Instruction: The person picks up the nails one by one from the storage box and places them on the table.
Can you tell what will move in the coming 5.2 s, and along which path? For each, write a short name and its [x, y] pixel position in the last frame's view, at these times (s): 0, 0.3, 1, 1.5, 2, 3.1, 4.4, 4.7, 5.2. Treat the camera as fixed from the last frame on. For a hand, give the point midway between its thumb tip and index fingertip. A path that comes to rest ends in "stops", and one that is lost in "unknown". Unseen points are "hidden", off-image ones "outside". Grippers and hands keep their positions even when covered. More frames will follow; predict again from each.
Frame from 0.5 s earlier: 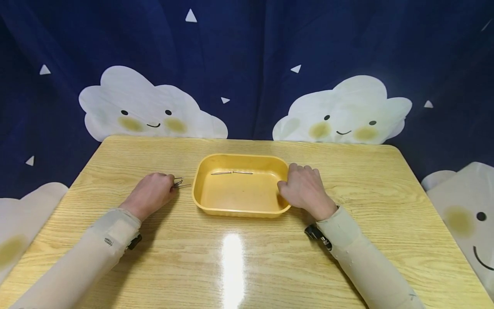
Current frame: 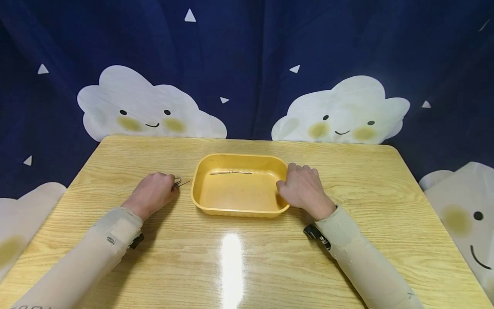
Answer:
left hand: [172, 190] [173, 189] [173, 190] [173, 186] [174, 177] [191, 169] [218, 173] [219, 174] [221, 171]

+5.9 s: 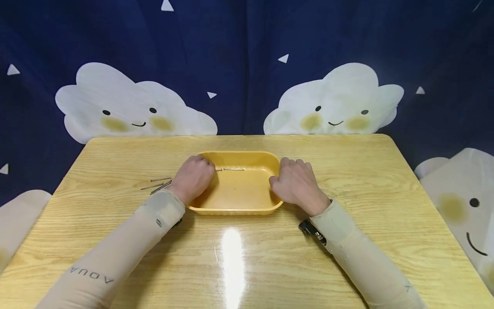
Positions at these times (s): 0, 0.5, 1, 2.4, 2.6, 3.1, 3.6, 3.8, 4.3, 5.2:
thin metal nail: [218, 171] [218, 172] [218, 172] [219, 178] [218, 178] [215, 174] [211, 170] [208, 170] [200, 168] [178, 166]
left hand: [209, 170] [208, 171] [209, 171] [209, 179] [210, 179] [208, 177] [202, 173] [199, 172] [191, 170] [169, 171]

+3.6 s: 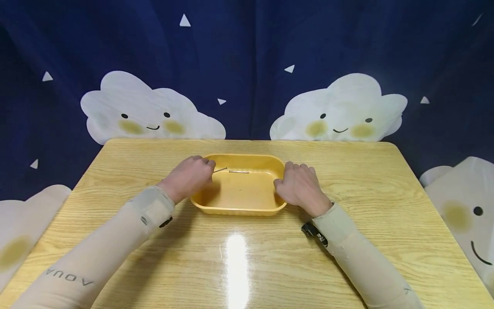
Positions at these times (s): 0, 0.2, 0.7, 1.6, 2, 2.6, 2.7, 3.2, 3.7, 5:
thin metal nail: [219, 170] [217, 170] [210, 167] [190, 166] [186, 164] [179, 166] [179, 166] [182, 169] [181, 170] [176, 174]
left hand: [210, 173] [207, 173] [200, 170] [181, 171] [175, 170] [170, 172] [170, 172] [174, 174] [172, 175] [170, 176]

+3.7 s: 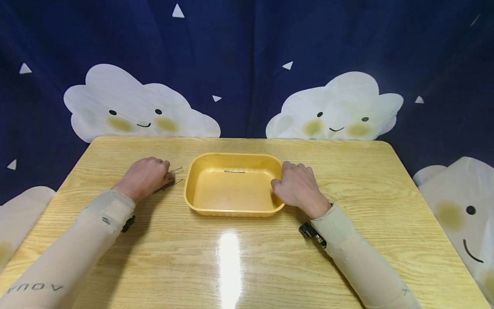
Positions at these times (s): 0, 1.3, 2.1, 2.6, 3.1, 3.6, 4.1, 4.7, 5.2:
left hand: [165, 175] [162, 176] [154, 173] [157, 168] [165, 163] [178, 161] [189, 162] [202, 164] [210, 168]

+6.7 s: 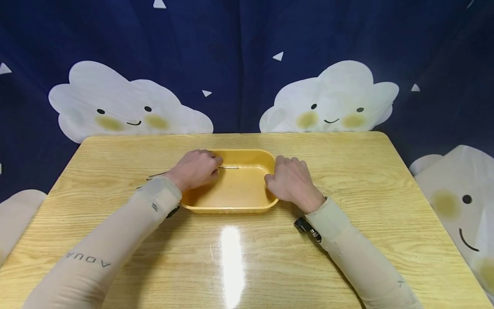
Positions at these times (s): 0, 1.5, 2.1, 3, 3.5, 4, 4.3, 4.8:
thin metal nail: [228, 168] [226, 172] [220, 174] [209, 170] [204, 165] [192, 159] [186, 159] [170, 159]
left hand: [217, 169] [220, 171] [213, 170] [199, 169] [193, 166] [181, 160] [173, 161] [159, 161]

